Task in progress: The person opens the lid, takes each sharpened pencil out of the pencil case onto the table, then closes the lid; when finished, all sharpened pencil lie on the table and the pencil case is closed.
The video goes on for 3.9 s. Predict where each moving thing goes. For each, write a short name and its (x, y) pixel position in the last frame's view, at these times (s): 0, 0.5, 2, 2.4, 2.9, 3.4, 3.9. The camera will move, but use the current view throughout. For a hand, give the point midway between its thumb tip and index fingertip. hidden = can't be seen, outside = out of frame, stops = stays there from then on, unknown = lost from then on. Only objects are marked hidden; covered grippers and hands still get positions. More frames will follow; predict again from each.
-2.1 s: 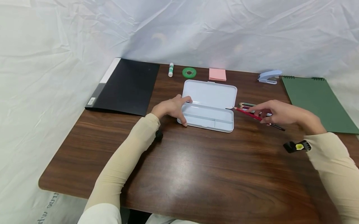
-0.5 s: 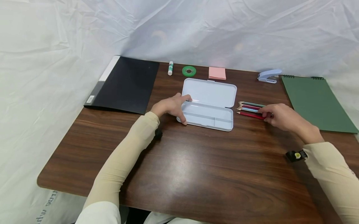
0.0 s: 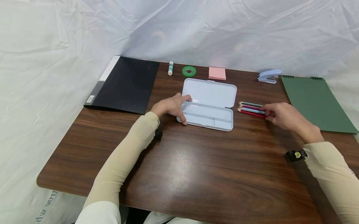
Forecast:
right hand: (268, 114) (269, 113) (208, 112) (207, 113) stops

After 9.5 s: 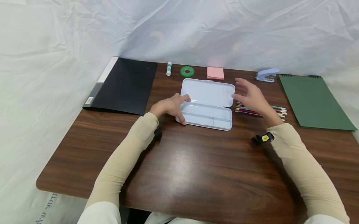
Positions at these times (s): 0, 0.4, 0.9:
right hand: (237, 86) (231, 84) (232, 80)

